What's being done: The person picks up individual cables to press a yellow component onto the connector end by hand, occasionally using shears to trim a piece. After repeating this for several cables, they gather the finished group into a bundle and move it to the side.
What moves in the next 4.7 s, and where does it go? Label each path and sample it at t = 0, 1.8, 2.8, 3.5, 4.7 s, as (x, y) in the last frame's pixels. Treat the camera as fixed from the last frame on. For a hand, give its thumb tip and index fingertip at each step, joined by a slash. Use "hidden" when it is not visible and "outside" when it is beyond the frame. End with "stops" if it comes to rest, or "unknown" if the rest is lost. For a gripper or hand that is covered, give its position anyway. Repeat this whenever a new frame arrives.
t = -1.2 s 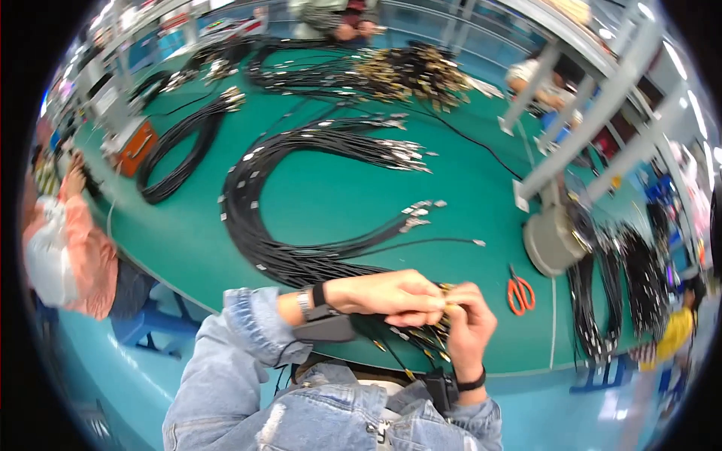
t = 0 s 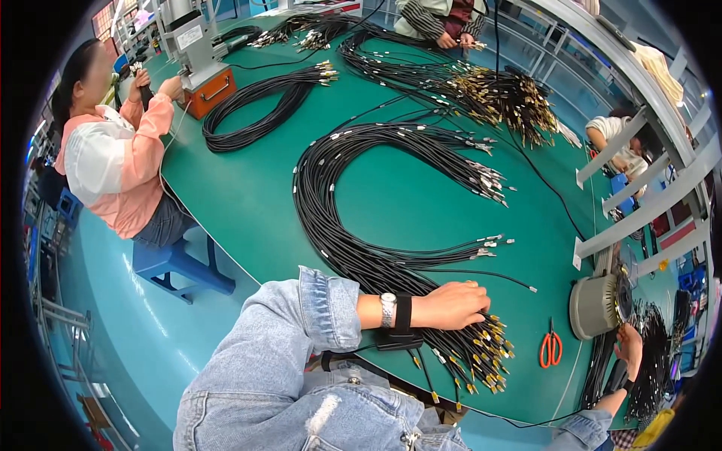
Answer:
black cable with silver connector: (496, 274) (560, 323) (561, 333) (570, 336) (571, 336)
left hand: (482, 320)/(479, 310) (539, 328)/(543, 320) (535, 335)/(542, 331) (527, 335)/(547, 336) (527, 333)/(549, 328)
right hand: (629, 323)/(624, 328) (546, 344)/(545, 342) (542, 341)/(542, 340) (541, 342)/(540, 341) (536, 345)/(538, 346)

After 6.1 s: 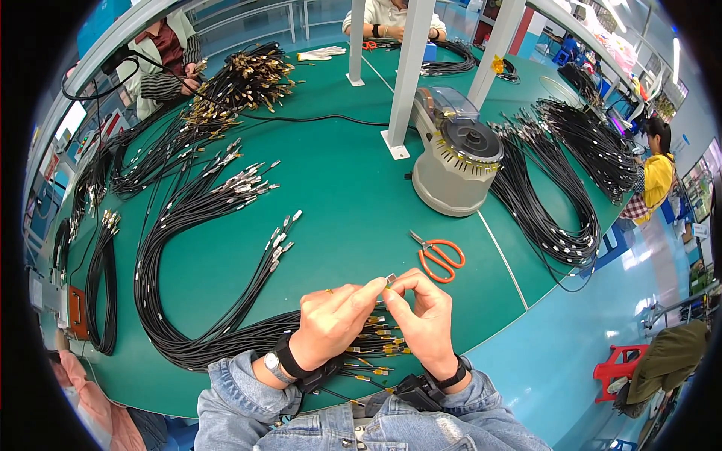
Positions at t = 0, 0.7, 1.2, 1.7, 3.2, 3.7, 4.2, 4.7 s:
black cable with silver connector: (389, 278) (369, 291) (367, 285) (375, 289) (380, 295) (358, 290) stops
left hand: (370, 293)/(379, 281) (376, 294)/(376, 282) (371, 287)/(368, 285) (373, 293)/(371, 293) (383, 304)/(385, 306) (306, 282)/(300, 264) (272, 271)/(265, 265) (276, 276)/(270, 273)
right hand: (384, 295)/(389, 295) (383, 298)/(383, 295) (386, 294)/(383, 291) (389, 293)/(387, 291) (411, 263)/(402, 265) (515, 160)/(509, 167) (524, 151)/(521, 156) (425, 241)/(427, 249)

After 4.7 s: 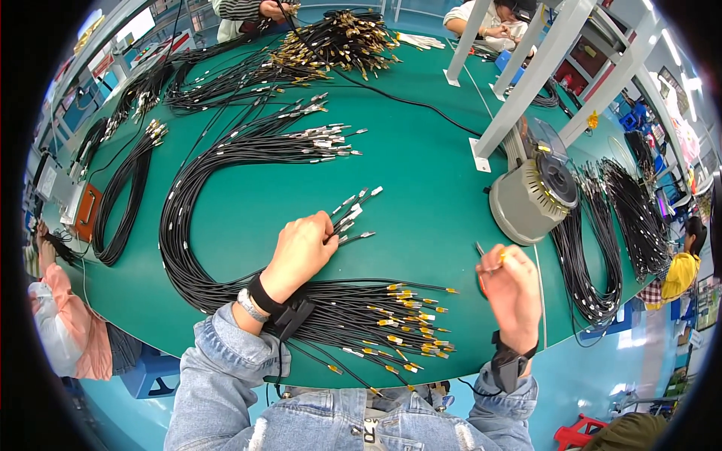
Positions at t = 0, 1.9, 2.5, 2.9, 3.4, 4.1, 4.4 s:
black cable with silver connector: (337, 231) (355, 283) (361, 282) (365, 282) (341, 288) (342, 283) (353, 283)
yellow tape piece: (502, 256) hidden (365, 283) stops
left hand: (333, 243)/(327, 238) (349, 290)/(344, 288) (349, 290)/(349, 286) (349, 289)/(357, 277) (354, 292)/(355, 281) (351, 284)/(347, 281) (352, 285)/(352, 284)

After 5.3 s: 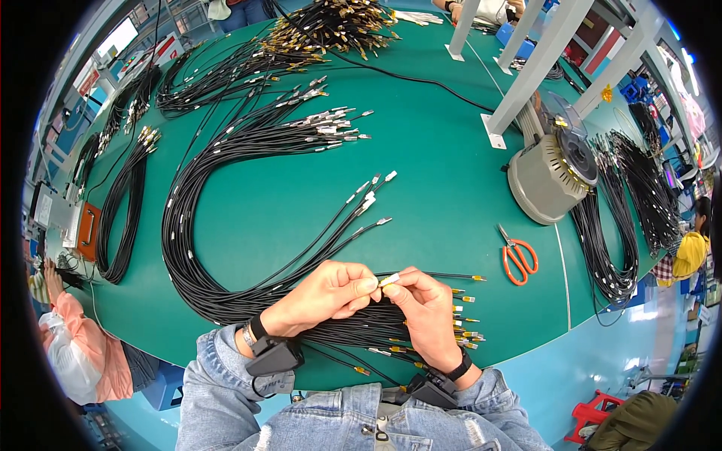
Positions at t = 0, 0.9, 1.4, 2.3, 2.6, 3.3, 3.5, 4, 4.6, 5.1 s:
black cable with silver connector: hidden hidden (346, 220) (385, 255) (386, 262) (386, 267) (386, 267) (396, 264) (392, 266) (391, 269)
yellow tape piece: hidden hidden (584, 189) (426, 262) (401, 264) stops
left hand: (376, 279)/(377, 301) (379, 292)/(373, 288) (343, 241)/(340, 224) (387, 261)/(385, 253) (390, 266)/(387, 259) (389, 272)/(389, 263) (389, 272)/(390, 262) (389, 272)/(396, 258) (387, 274)/(389, 264) (386, 272)/(384, 268)
right hand: (387, 288)/(385, 286) (527, 236)/(522, 228) (592, 189)/(586, 192) (428, 273)/(428, 273) (403, 276)/(402, 272) stops

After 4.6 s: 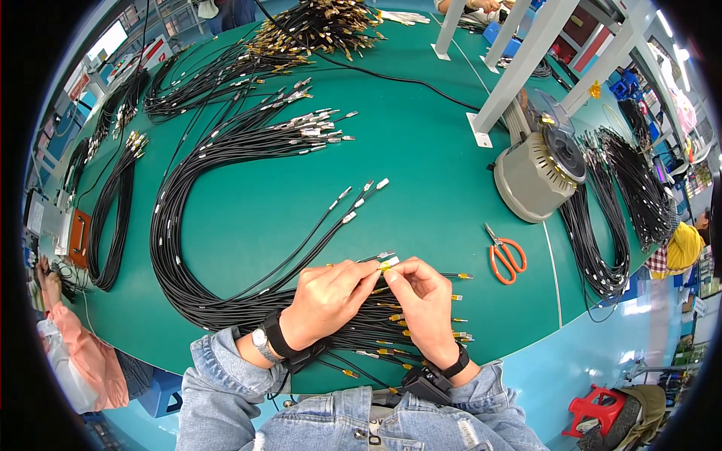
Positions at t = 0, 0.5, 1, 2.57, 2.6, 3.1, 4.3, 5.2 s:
black cable with silver connector: hidden hidden hidden hidden hidden hidden (331, 231) (352, 273)
yellow tape piece: (385, 266) (382, 270) (382, 267) (390, 280) (390, 278) hidden hidden hidden
yellow tape piece: hidden hidden hidden hidden hidden hidden (588, 192) (469, 254)
left hand: (372, 277)/(373, 266) (370, 274)/(369, 271) (369, 269)/(367, 274) (383, 287)/(377, 284) (382, 287)/(377, 283) (378, 285)/(375, 282) (325, 244)/(323, 235) (343, 276)/(335, 273)
right hand: (388, 275)/(387, 275) (385, 275)/(383, 272) (383, 279)/(383, 271) (413, 266)/(398, 267) (416, 265)/(401, 267) (390, 278)/(389, 277) (591, 193)/(587, 198) (476, 253)/(474, 268)

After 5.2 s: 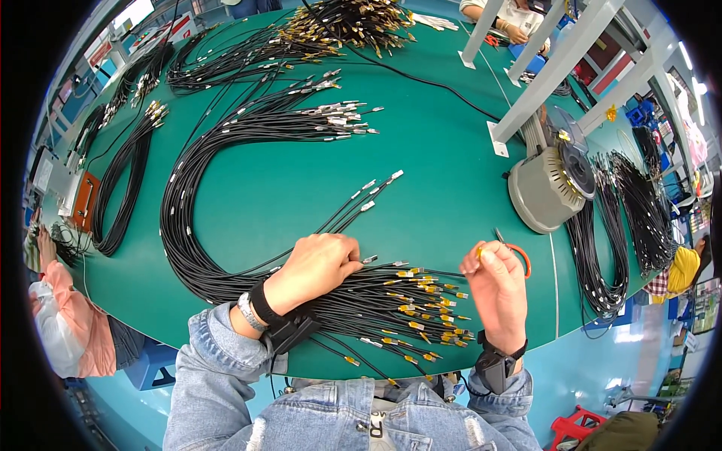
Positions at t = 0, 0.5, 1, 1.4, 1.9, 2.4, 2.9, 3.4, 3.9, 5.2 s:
black cable with silver connector: (363, 263) (362, 244) (365, 259) (360, 278) (360, 273) (392, 251) (391, 256) (391, 253) (393, 257) (405, 252)
black cable with silver connector: hidden (386, 268) (382, 261) (394, 230) stops
yellow tape piece: (482, 253) (431, 268) (438, 254) (444, 248) (431, 259) (407, 251) (402, 253) (402, 253) (401, 254) hidden
left hand: (354, 264)/(347, 260) (359, 253)/(354, 247) (357, 273)/(351, 260) (341, 265)/(339, 256) (354, 278)/(348, 272) (387, 260)/(388, 248) (388, 265)/(392, 248) (387, 263)/(389, 243) (389, 268)/(393, 250) (384, 266)/(405, 250)
right hand: (488, 252)/(484, 266) (440, 269)/(437, 279) (443, 259)/(440, 267) (448, 254)/(444, 263) (437, 263)/(434, 270) (413, 259)/(410, 261) (405, 260)/(404, 261) stops

